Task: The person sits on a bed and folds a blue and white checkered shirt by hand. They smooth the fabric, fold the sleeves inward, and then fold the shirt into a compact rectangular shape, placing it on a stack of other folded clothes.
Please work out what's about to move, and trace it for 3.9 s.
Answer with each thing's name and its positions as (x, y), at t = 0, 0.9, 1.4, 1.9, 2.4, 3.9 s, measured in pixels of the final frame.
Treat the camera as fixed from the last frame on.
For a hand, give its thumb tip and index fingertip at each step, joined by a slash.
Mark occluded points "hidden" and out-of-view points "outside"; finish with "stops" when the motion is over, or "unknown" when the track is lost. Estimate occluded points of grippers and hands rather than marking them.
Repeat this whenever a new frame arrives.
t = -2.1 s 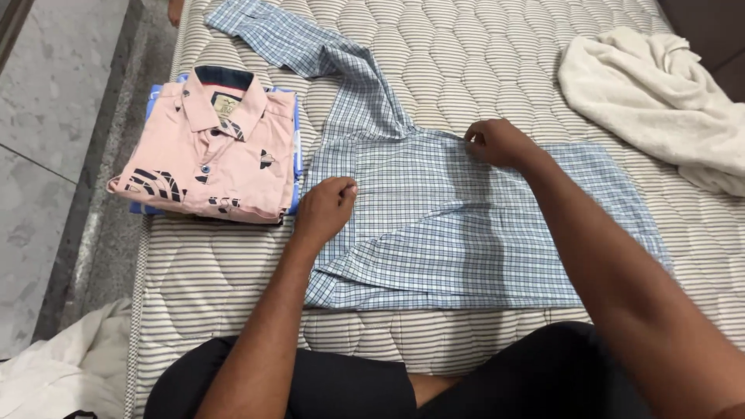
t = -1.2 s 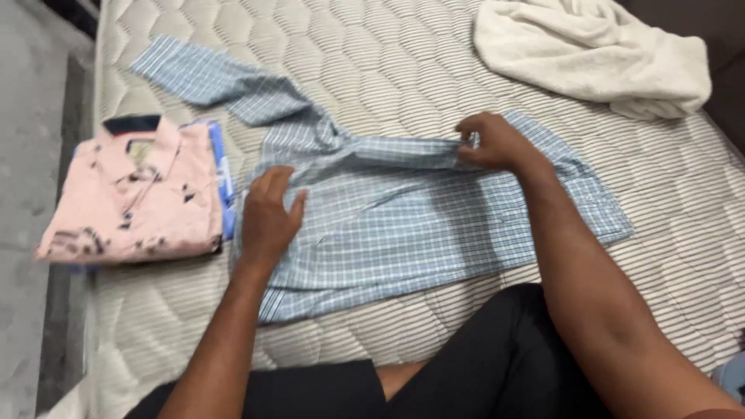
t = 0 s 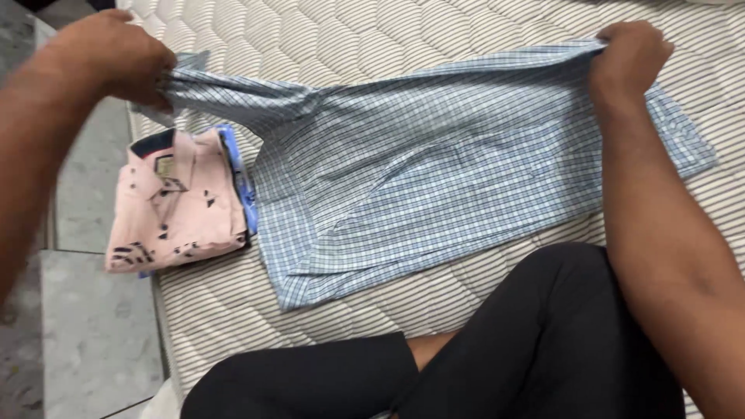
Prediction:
blue and white checkered shirt: (442, 169) (416, 180) (413, 184) (405, 172) stops
left hand: (159, 114)/(152, 88) (277, 209)/(266, 244) (251, 172)/(267, 192) (241, 175)/(248, 179) (248, 175)/(252, 178) (294, 179)/(266, 159)
right hand: (615, 54)/(605, 37) (597, 35)/(619, 54) (599, 32)/(603, 51) (610, 27)/(616, 31) (597, 58)/(616, 66) (522, 74)/(544, 33)

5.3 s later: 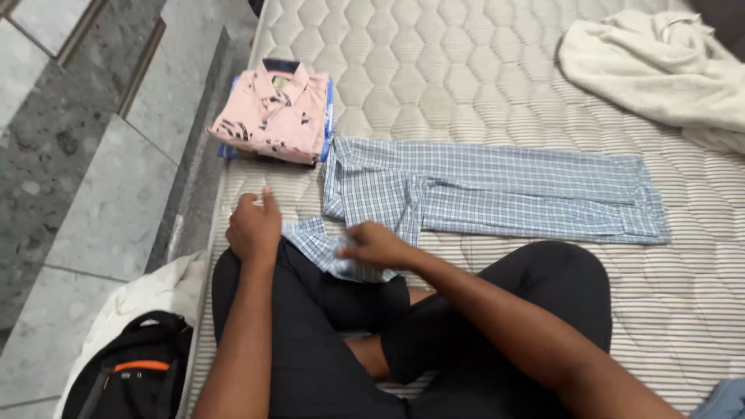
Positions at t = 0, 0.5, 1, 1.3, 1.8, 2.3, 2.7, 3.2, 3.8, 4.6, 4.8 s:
left hand: (269, 194)/(258, 209) (311, 180)/(303, 183) (386, 126)/(372, 120) (370, 150)/(362, 147) (368, 169)/(362, 166) (364, 175)/(354, 177) (364, 153)/(357, 142) (471, 220)/(462, 213) (459, 212)/(452, 213) (431, 173)/(419, 148) (399, 166)/(374, 148)
right hand: (337, 255)/(356, 253) (574, 156)/(560, 172) (554, 150)/(527, 165) (595, 113)/(562, 120) (627, 122)/(600, 134) (633, 181)/(613, 179) (626, 191)/(616, 189) (644, 182)/(633, 188) (646, 190)/(645, 194) (498, 171)/(510, 147) (490, 179)/(502, 151)

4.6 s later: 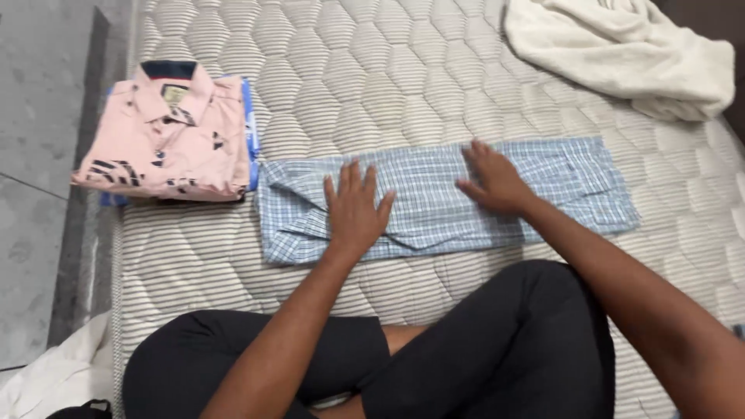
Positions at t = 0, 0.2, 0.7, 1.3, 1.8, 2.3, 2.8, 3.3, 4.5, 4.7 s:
blue and white checkered shirt: (436, 200) (436, 200) (436, 200) (436, 200) (436, 200) (436, 200) (438, 206) (424, 213) (390, 198) (390, 202)
left hand: (393, 190)/(374, 160) (353, 182)/(318, 162) (372, 189)/(340, 164) (419, 210)/(403, 177) (417, 212)/(402, 179) (426, 212)/(411, 178) (429, 213)/(413, 178) (428, 177)/(436, 175) (401, 190)/(393, 207) (371, 169)/(349, 154)
right hand: (466, 175)/(475, 143) (458, 185)/(466, 149) (494, 176)/(510, 146) (550, 171)/(569, 153) (544, 176)/(558, 156) (553, 176)/(569, 156) (596, 181)/(638, 194) (535, 160)/(551, 153) (477, 175)/(498, 177) (478, 173)/(495, 177)

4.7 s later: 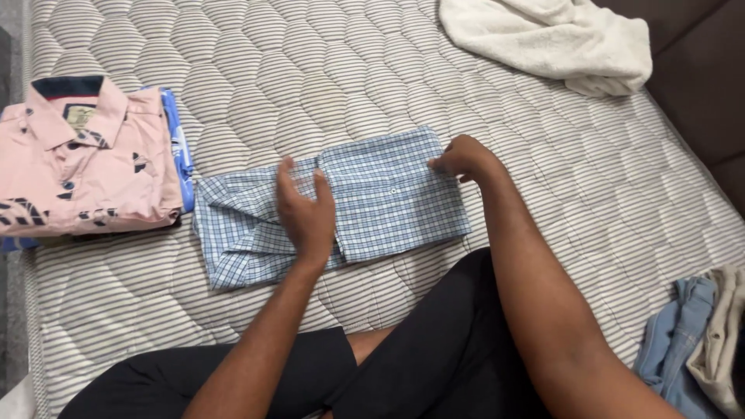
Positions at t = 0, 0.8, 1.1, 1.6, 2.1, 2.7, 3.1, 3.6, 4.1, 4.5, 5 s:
blue and white checkered shirt: (343, 204) (342, 217) (342, 217) (342, 217) (342, 217) (342, 217) (342, 217) (342, 217) (342, 217) (341, 213) (361, 210)
left hand: (319, 172)/(294, 159) (391, 221)/(369, 180) (398, 219)/(363, 177) (397, 233)/(359, 173) (391, 255)/(367, 176) (394, 253)/(370, 174) (393, 252)/(370, 174) (390, 254)/(367, 176) (387, 229)/(344, 167) (383, 197)/(344, 158) (361, 163)/(326, 141)
right hand: (428, 164)/(445, 166) (378, 192)/(380, 157) (444, 160)/(468, 137) (420, 146)/(437, 139) (424, 206)/(472, 234) (445, 221)/(474, 221) (465, 240)/(485, 242) (405, 133)/(389, 165) (418, 114)/(405, 130) (446, 138)/(463, 164) (432, 180)/(452, 175)

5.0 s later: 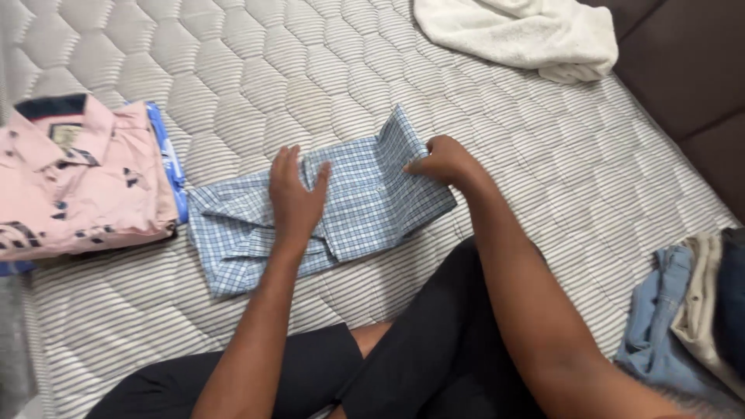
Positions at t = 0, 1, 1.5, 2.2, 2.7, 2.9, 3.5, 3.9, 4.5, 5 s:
blue and white checkered shirt: (332, 209) (306, 208) (319, 211) (247, 240) (252, 240) (273, 232) (301, 236) (306, 228) stops
left hand: (330, 164)/(297, 146) (320, 202)/(292, 217) (314, 170)/(304, 167) (182, 237)/(180, 246) (206, 234)/(208, 243) (218, 239)/(228, 239) (223, 231)/(208, 224) (304, 225)/(274, 198) (308, 222)/(269, 195) (257, 211)/(275, 262)
right hand: (404, 175)/(424, 168) (350, 181)/(375, 194) (356, 150)/(373, 190) (308, 188)/(320, 205) (285, 213)/(309, 209) (312, 210)/(312, 198) (325, 204)/(343, 169) (298, 217)/(288, 184) (314, 181)/(336, 146) (327, 197)/(323, 173)

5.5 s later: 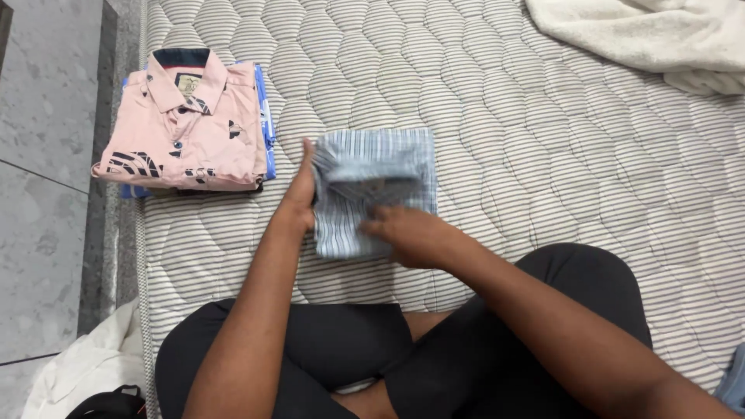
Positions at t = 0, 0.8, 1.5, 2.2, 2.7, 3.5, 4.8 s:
blue and white checkered shirt: (375, 194) (380, 197) (383, 174) (379, 182) stops
left hand: (294, 140)/(344, 147) (337, 171)/(317, 166) (335, 145)/(331, 142) (371, 183)/(342, 150) (369, 172)/(330, 139) (387, 185)/(355, 144) (384, 170)/(346, 134)
right hand: (388, 244)/(361, 227) (399, 186)/(423, 148) (410, 147)/(413, 128) (379, 166)/(391, 132) (380, 156)/(404, 121) (377, 157)/(401, 123) (380, 149)/(403, 116)

